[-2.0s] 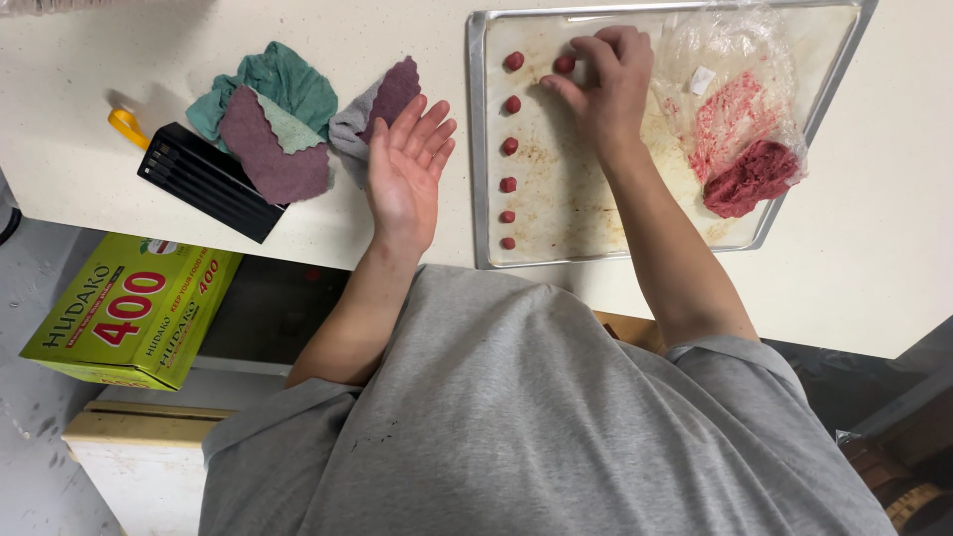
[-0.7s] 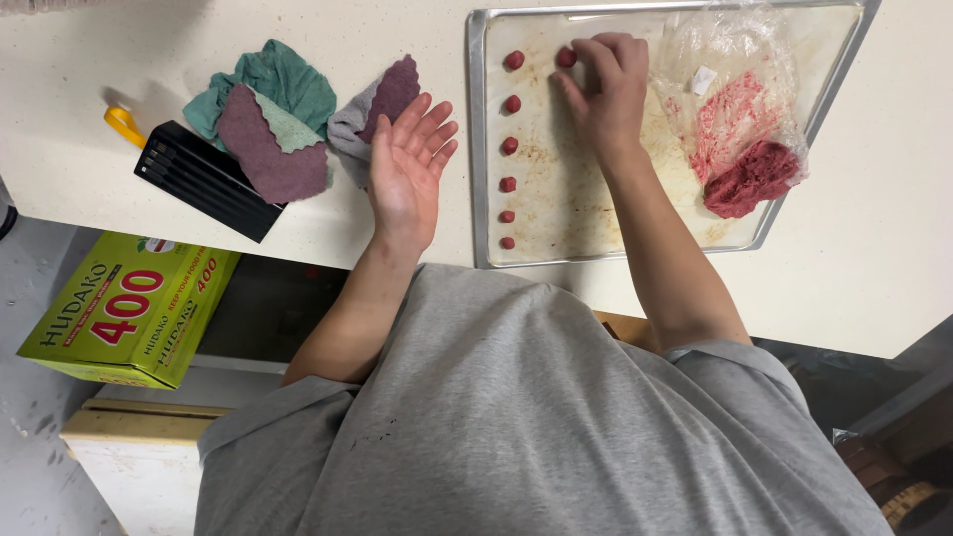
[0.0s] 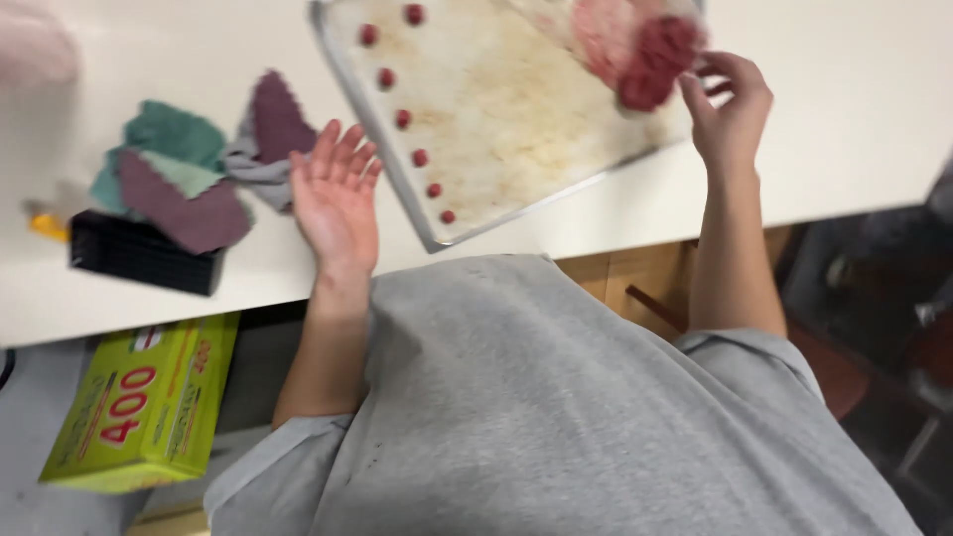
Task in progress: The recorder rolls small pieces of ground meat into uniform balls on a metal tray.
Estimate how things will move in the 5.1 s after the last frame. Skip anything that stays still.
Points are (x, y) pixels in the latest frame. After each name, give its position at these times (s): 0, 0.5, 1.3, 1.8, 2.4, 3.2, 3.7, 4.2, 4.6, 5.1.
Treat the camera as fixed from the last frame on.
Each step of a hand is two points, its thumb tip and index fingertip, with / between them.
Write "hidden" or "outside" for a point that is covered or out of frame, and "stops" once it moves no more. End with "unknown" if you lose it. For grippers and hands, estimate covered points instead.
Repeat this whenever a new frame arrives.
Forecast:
small red meatball: hidden hidden (603, 190) (617, 244) (571, 246) (534, 237) (525, 248) (515, 259) (524, 263) (469, 228)
left hand: (292, 156)/(339, 123) (350, 211)/(400, 177) (505, 190)/(542, 158) (594, 194)/(654, 166) (573, 207)/(588, 171) (497, 174)/(549, 169) (464, 168)/(509, 110) (418, 156)/(486, 106) (463, 161)/(526, 130) (430, 161)/(486, 123)
right hand: (687, 78)/(700, 59) (658, 78)/(657, 62) (621, 188)/(604, 181) (625, 257)/(625, 246) (623, 275)/(624, 245) (596, 286)/(573, 176) (551, 279)/(521, 165) (550, 350)/(523, 229) (515, 270)/(520, 259) (471, 297)/(471, 217)

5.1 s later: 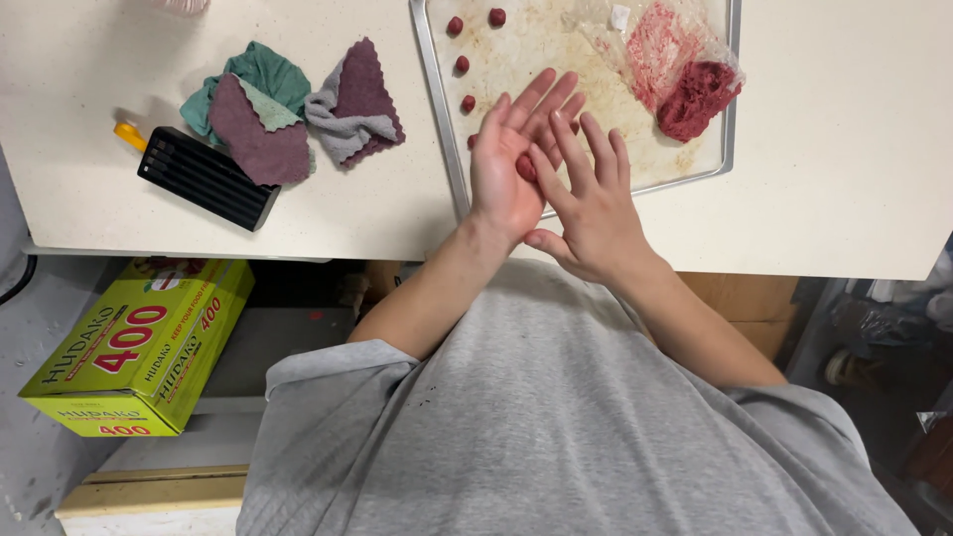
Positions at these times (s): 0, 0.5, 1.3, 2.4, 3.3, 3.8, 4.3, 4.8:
small red meatball: (526, 167) (522, 164) hidden (542, 151) (530, 97) (506, 42) (495, 51) (488, 47)
gray and purple cloth: (353, 106) (353, 106) (353, 106) (353, 106) (353, 106) (336, 91) (281, 63) (290, 72)
purple and mint cloth: (258, 132) (258, 132) (258, 132) (258, 132) (258, 132) (258, 132) (237, 117) (239, 115)
crumpled teal cloth: (258, 76) (258, 76) (258, 76) (258, 76) (258, 76) (258, 76) (223, 61) (225, 54)
left hand: (499, 100)/(551, 73) (498, 99)/(542, 70) (504, 108)/(549, 59) (537, 156)/(532, 55) (427, 82)/(443, 44) (378, 86)/(403, 76) (317, 29)/(345, 14) (372, 54)/(408, 46)
right hand: (522, 230)/(530, 155) (539, 232)/(562, 116) (528, 247)/(540, 103) (625, 116)/(531, 61) (526, 86)/(528, 78) (501, 44)/(507, 10) (489, 51)/(493, 16) (503, 49)/(488, 26)

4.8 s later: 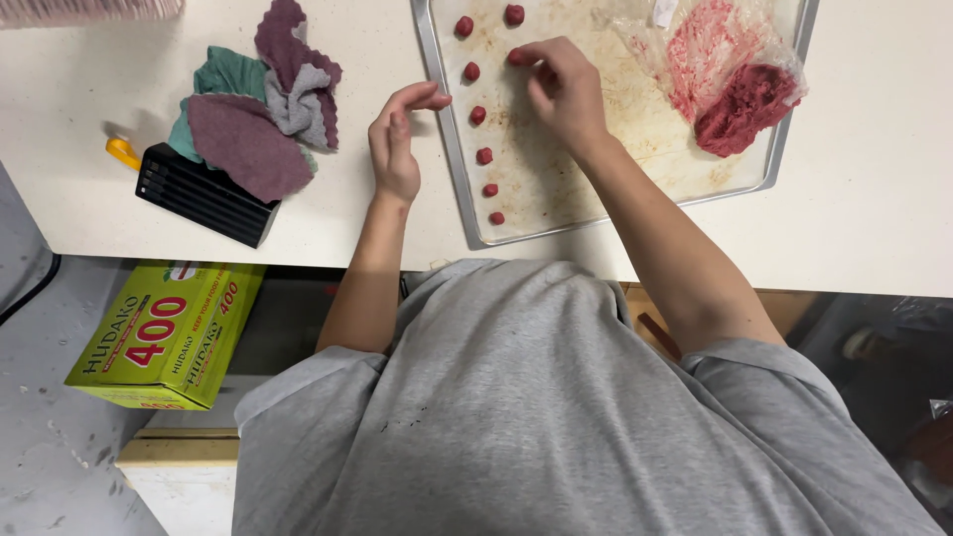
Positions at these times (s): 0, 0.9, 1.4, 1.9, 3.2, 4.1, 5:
small red meatball: hidden hidden hidden hidden (572, 241) hidden (623, 262)
left hand: (396, 112)/(433, 87) (414, 117)/(449, 91) (479, 125)/(477, 88) (465, 178)/(457, 146) (527, 171)/(595, 143) (552, 183)/(621, 136) (574, 198)/(665, 181)
right hand: (536, 78)/(521, 55) (521, 78)/(528, 39) (738, 95)/(751, 78) (758, 98)/(758, 87) (588, 276)/(582, 244) (617, 378)/(576, 243) (642, 264)/(704, 207)

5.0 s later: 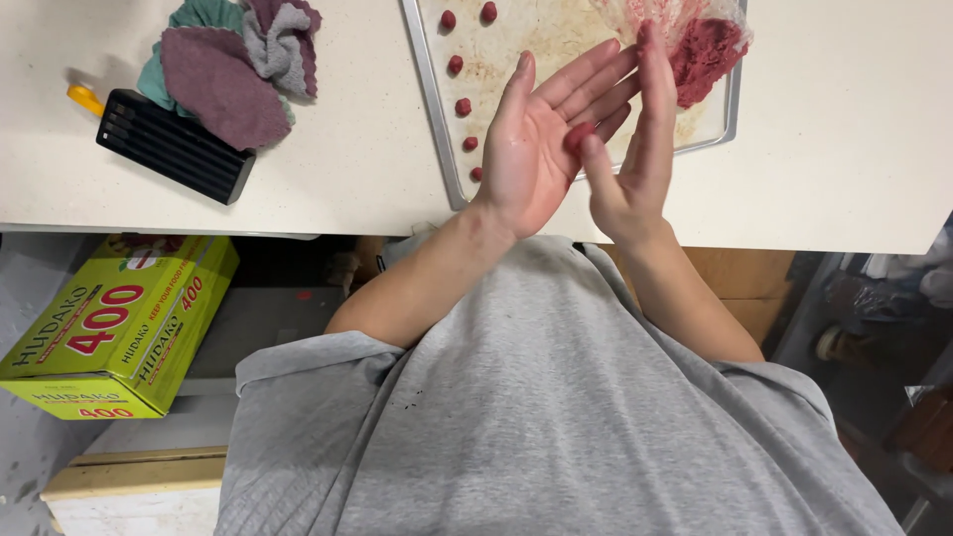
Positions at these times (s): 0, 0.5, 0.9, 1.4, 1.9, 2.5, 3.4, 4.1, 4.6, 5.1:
small red meatball: (578, 138) (570, 142) (557, 131) (553, 133) (540, 129) (539, 128) (556, 159) (569, 151) (519, 129) (521, 121)
left hand: (524, 58)/(617, 41) (520, 65)/(600, 47) (512, 60)/(591, 42) (501, 64)/(579, 36) (492, 61)/(564, 29) (489, 65)/(556, 30) (523, 70)/(594, 60) (542, 68)/(601, 65) (506, 76)/(556, 75) (493, 64)/(554, 52)
right hand: (596, 133)/(654, 51) (585, 127)/(599, 110) (570, 161)/(572, 127) (562, 164)/(572, 156) (586, 175)/(596, 133) (569, 177)/(589, 123) (568, 168)/(572, 144) (590, 175)/(596, 166) (708, 81)/(706, 62) (720, 75)/(717, 58)

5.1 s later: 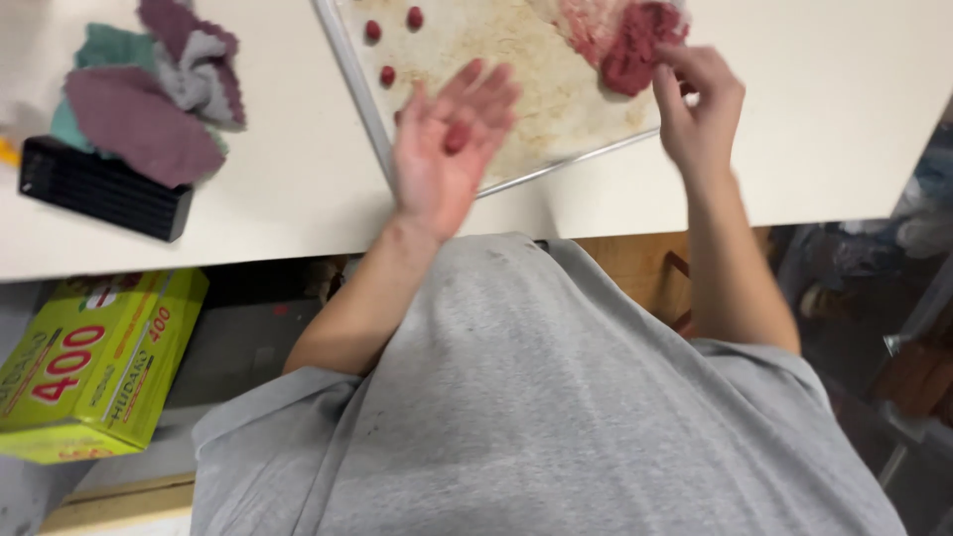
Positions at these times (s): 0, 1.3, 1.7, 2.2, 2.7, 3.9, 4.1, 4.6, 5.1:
small red meatball: (456, 137) (495, 197) (488, 164) (447, 170) (480, 165) (451, 184) (461, 205) (504, 230) hidden
left hand: (417, 83)/(482, 63) (395, 98)/(469, 62) (371, 94)/(415, 66) (232, 166)/(271, 116) (253, 157)/(302, 111) (358, 138)/(409, 110) (422, 132)/(487, 113) (477, 154)/(532, 129) (523, 188)/(565, 142)
right hand: (662, 68)/(657, 51) (505, 196)/(506, 151) (490, 154)/(490, 131) (467, 170)/(458, 147) (479, 171)/(475, 159) (463, 183)/(461, 169) (474, 206)/(459, 191) (516, 228)/(516, 218) (563, 283)/(536, 178)

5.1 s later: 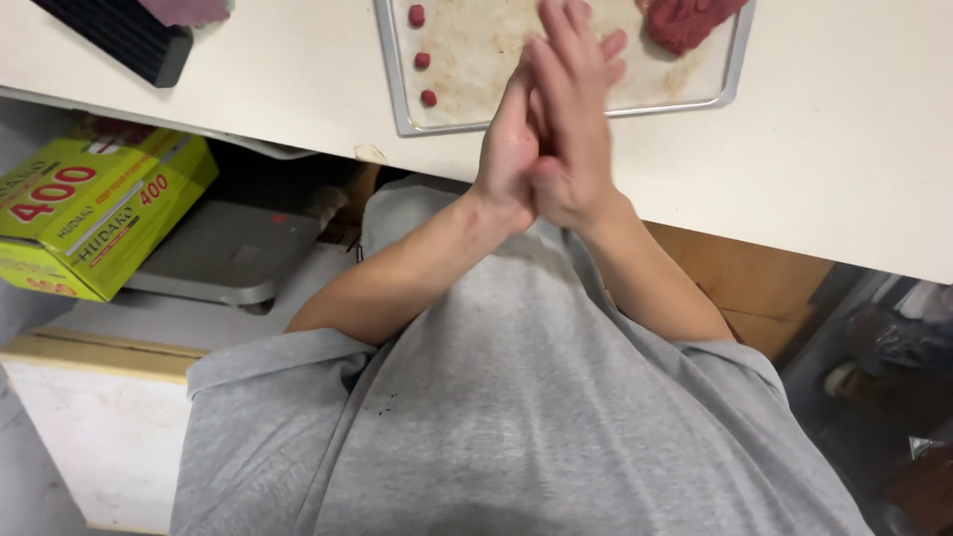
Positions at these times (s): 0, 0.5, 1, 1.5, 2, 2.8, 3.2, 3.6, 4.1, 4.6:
left hand: (523, 66)/(579, 31) outside outside outside outside outside outside outside outside outside
right hand: (541, 156)/(537, 38) (465, 106)/outside (326, 94)/outside (297, 75)/outside (351, 72)/outside outside outside outside (642, 6)/outside outside

